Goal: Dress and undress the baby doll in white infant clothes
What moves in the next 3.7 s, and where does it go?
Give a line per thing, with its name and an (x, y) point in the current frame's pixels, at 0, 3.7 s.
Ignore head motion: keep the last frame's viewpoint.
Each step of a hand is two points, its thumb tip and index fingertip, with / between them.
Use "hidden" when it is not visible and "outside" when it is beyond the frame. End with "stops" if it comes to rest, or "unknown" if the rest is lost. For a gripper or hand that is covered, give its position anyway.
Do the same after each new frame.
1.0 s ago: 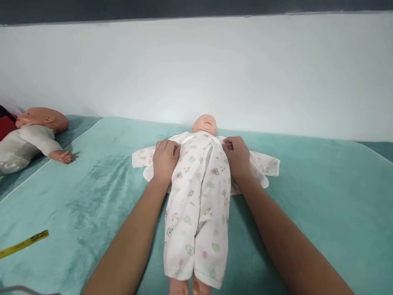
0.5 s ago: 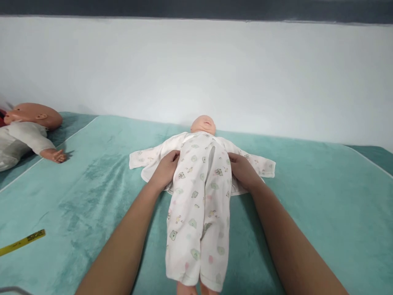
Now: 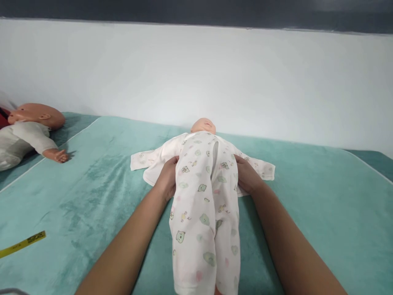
right hand: (222, 165)/(218, 158) (221, 160)/(215, 148)

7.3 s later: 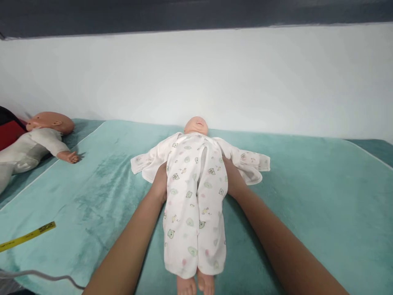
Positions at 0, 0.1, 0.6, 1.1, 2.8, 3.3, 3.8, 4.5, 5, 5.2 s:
baby doll in printed outfit: (196, 170) (197, 170) (195, 175) (195, 175) (195, 171) (195, 175) (195, 180) (196, 183) stops
white printed baby pants: (196, 198) (197, 200) (195, 200) (197, 208) (195, 200) (194, 205) (195, 217) (196, 225) (200, 232) (202, 240)
left hand: (180, 166)/(184, 163) (178, 176)/(181, 167) (178, 200)/(185, 188) (172, 209)/(177, 206) unknown
right hand: (212, 171)/(208, 165) (215, 183)/(208, 173) (218, 192)/(215, 192) (228, 209)/(223, 212) (222, 210)/(218, 208) (227, 216)/(219, 219) (235, 222)/(224, 229) (229, 260)/(223, 256) outside outside

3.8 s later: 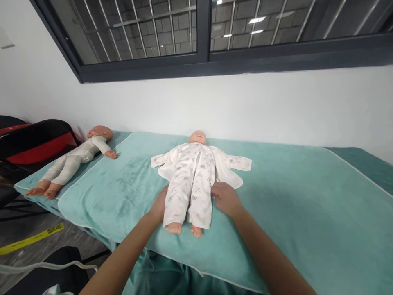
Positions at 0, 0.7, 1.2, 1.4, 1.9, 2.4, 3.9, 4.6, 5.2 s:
white printed baby pants: (192, 186) (192, 188) (195, 189) (195, 190) (194, 193) (195, 203) stops
left hand: (181, 191)/(181, 186) (174, 200)/(174, 201) (187, 235)/(185, 216) (182, 232)/(185, 222) (178, 239)/(184, 233) (161, 202)/(162, 197) (165, 175)/(171, 172) (177, 181)/(179, 175) (171, 186)/(176, 181)
right hand: (219, 195)/(212, 199) (211, 210)/(208, 208) (213, 230)/(213, 234) (214, 236)/(217, 240) (202, 244)/(192, 239) (226, 200)/(226, 193) (173, 155)/(173, 152) (185, 146)/(184, 144) (199, 144)/(197, 142)

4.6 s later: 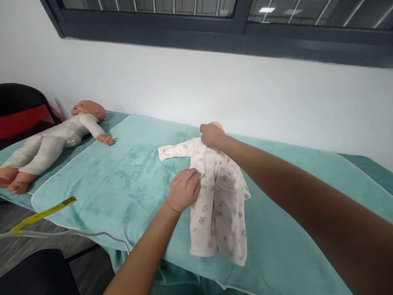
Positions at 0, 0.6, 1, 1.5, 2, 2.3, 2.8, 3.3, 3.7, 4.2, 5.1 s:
left hand: (197, 181)/(201, 175) (191, 187)/(197, 182) (196, 181)/(203, 170) (218, 190)/(221, 191) (218, 135)/(218, 138) (216, 131)/(217, 134) (221, 133)/(220, 135) (221, 132)/(220, 134) (221, 132)/(218, 135) (222, 129)/(219, 136) (220, 137)/(220, 137)
right hand: (203, 139)/(201, 136) (219, 137)/(215, 135) (221, 140)/(221, 137) (226, 142)/(225, 144) (224, 142)/(228, 146) (221, 134)/(222, 139) (228, 133)/(224, 135) (223, 135)/(220, 136) (224, 135)/(220, 136) (221, 137)/(216, 138) (220, 139)/(222, 137)

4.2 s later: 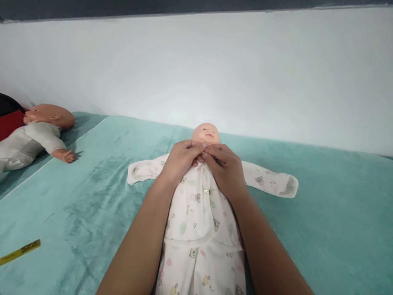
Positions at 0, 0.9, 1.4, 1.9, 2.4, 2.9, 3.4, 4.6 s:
left hand: (210, 144)/(205, 153) (208, 154)/(209, 152) (205, 153)/(210, 145) (204, 151)/(207, 143) (205, 150)/(205, 146) (205, 150)/(204, 147) (205, 149)/(203, 149) (203, 172)/(201, 175)
right hand: (209, 155)/(200, 157) (208, 157)/(211, 152) (207, 157)/(208, 149) (207, 157)/(208, 153) (207, 157)/(207, 153) (210, 155)/(210, 154) (215, 153)/(213, 148) (202, 167)/(218, 178)

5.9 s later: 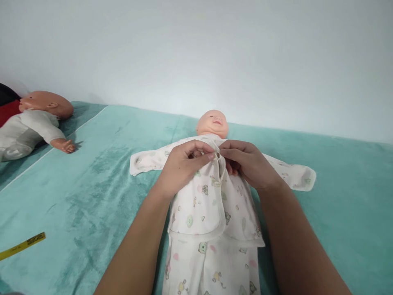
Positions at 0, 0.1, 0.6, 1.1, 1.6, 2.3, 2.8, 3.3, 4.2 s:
white printed baby shirt: (214, 189) (214, 189) (214, 190) (213, 189) (214, 190) (209, 183) (210, 178) (210, 178) (209, 190)
left hand: (214, 155)/(213, 154) (215, 154)/(212, 154) (215, 155)/(211, 158) (215, 155)/(211, 160) (210, 156)/(206, 152) (169, 159)/(178, 145) (137, 173)/(132, 160) (125, 170)/(125, 162) (213, 192)/(211, 191)
right hand: (219, 152)/(222, 162) (219, 152)/(221, 162) (218, 153)/(219, 160) (212, 163)/(217, 156) (215, 157)/(216, 154) (233, 145)/(228, 138) (298, 179)/(293, 173) (295, 181)/(295, 176) (222, 248)/(219, 214)

